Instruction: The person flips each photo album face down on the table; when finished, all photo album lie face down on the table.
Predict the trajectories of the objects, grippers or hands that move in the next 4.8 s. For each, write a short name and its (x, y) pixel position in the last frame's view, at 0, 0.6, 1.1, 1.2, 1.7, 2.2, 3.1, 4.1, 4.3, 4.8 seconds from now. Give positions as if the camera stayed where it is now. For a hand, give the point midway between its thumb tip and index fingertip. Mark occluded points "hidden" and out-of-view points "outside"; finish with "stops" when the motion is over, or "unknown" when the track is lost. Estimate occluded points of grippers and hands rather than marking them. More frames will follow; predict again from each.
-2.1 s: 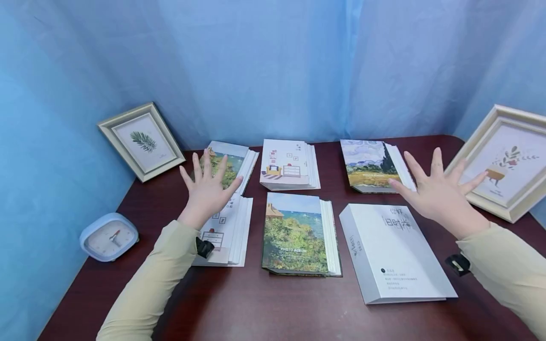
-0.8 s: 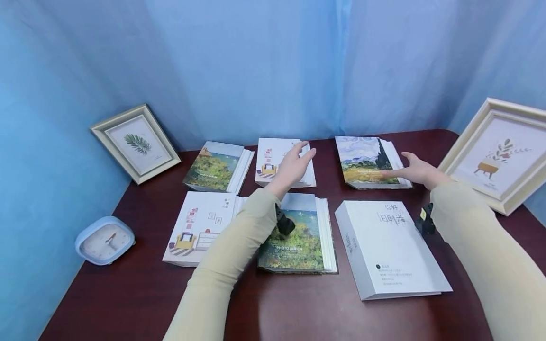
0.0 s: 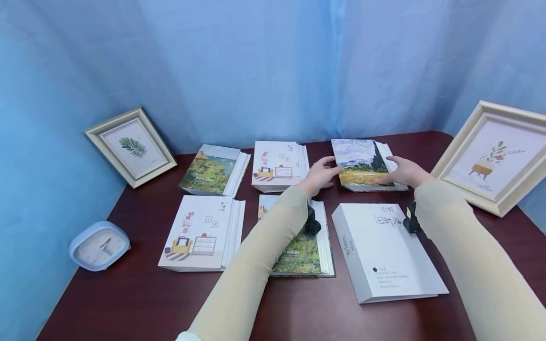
wheat field and cypress painting photo album: (367, 165) (356, 164) (349, 161) (348, 161) (337, 159) (333, 156) (340, 151) (347, 152) (351, 152) (358, 153)
left hand: (342, 162) (341, 168) (337, 163) (336, 162) (327, 154) (326, 149) (344, 139) (348, 154) (350, 156) (358, 156)
right hand: (385, 169) (373, 171) (361, 172) (359, 172) (348, 168) (343, 167) (348, 145) (358, 139) (362, 140) (372, 138)

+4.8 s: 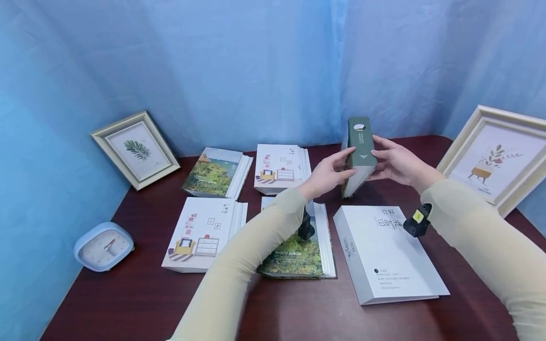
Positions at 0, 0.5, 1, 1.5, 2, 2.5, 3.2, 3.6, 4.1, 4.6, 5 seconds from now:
wheat field and cypress painting photo album: (359, 155) (354, 156) (353, 160) (354, 164) stops
left hand: (359, 159) (357, 170) (361, 174) (361, 176) (361, 183) (366, 186) (360, 177) (341, 169) (315, 164) (294, 162) (279, 166)
right hand: (372, 141) (380, 146) (386, 157) (385, 164) (383, 171) (383, 173) (381, 166) (373, 163) (348, 161) (326, 160) (313, 162)

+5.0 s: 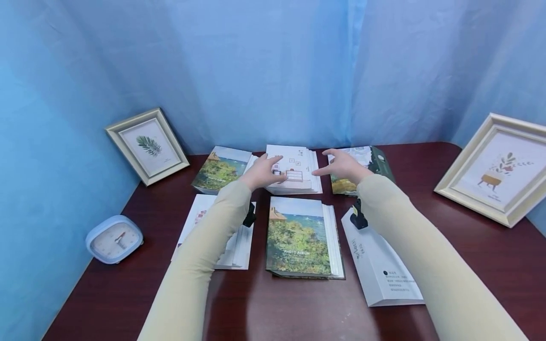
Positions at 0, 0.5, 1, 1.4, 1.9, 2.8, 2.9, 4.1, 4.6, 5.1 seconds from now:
white illustrated photo album with pink spine: (293, 170) (292, 169) (293, 169) (293, 169) (295, 167) (293, 165) (293, 164) (285, 160) (285, 158) (292, 157)
left hand: (289, 166) (283, 174) (284, 176) (284, 176) (289, 174) (287, 166) (287, 165) (286, 152) (287, 151) (295, 150)
right hand: (322, 163) (315, 170) (309, 175) (312, 176) (313, 175) (308, 175) (307, 175) (296, 170) (293, 166) (301, 150)

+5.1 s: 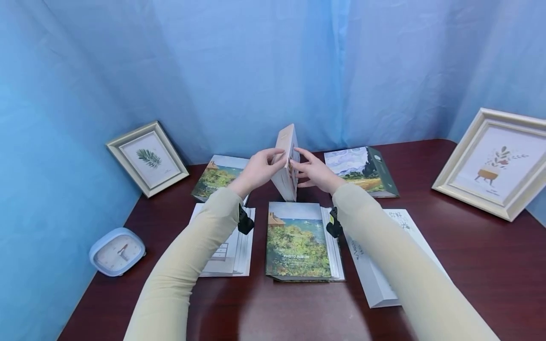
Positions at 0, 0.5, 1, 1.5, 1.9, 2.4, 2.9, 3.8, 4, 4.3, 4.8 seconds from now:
white illustrated photo album with pink spine: (288, 161) (288, 162) (290, 163) (295, 163) (296, 163) (291, 161) (288, 162) (291, 167) (291, 168) (293, 170) (294, 173)
left hand: (291, 154) (291, 158) (291, 163) (295, 166) (297, 166) (297, 165) (298, 167) (304, 177) (302, 178) (297, 183) (297, 186)
right hand: (297, 154) (296, 149) (301, 153) (309, 154) (309, 154) (310, 152) (309, 158) (313, 164) (313, 166) (315, 168) (318, 173)

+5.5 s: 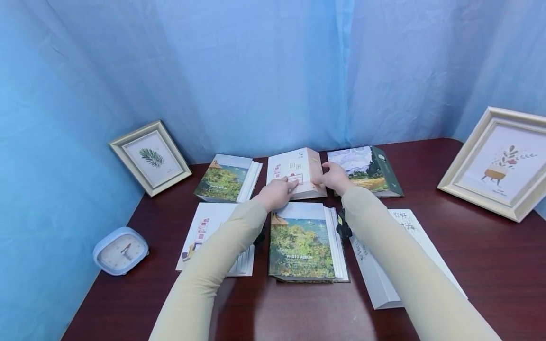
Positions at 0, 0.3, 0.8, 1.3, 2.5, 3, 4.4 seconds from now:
left hand: (302, 186) (303, 187) (299, 183) (277, 176) (227, 179) stops
right hand: (323, 172) (323, 172) (320, 168) (307, 166) (261, 175) (248, 186) (247, 188)

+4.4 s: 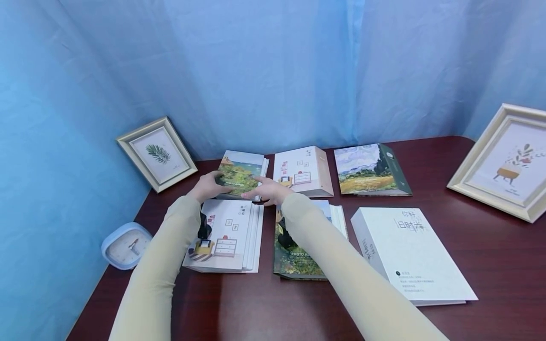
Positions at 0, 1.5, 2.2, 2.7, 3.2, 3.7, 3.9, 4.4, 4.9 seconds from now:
green coastal painting photo album: (241, 174) (249, 165) (260, 160) (262, 161) (262, 163) (263, 161) (261, 162) (256, 163) (251, 165)
left hand: (231, 180) (238, 161) (255, 163) (259, 164) (259, 166) (261, 165) (259, 165) (256, 170) (255, 173)
right hand: (253, 185) (261, 176) (268, 152) (267, 152) (270, 154) (274, 156) (273, 156) (270, 164) (268, 169)

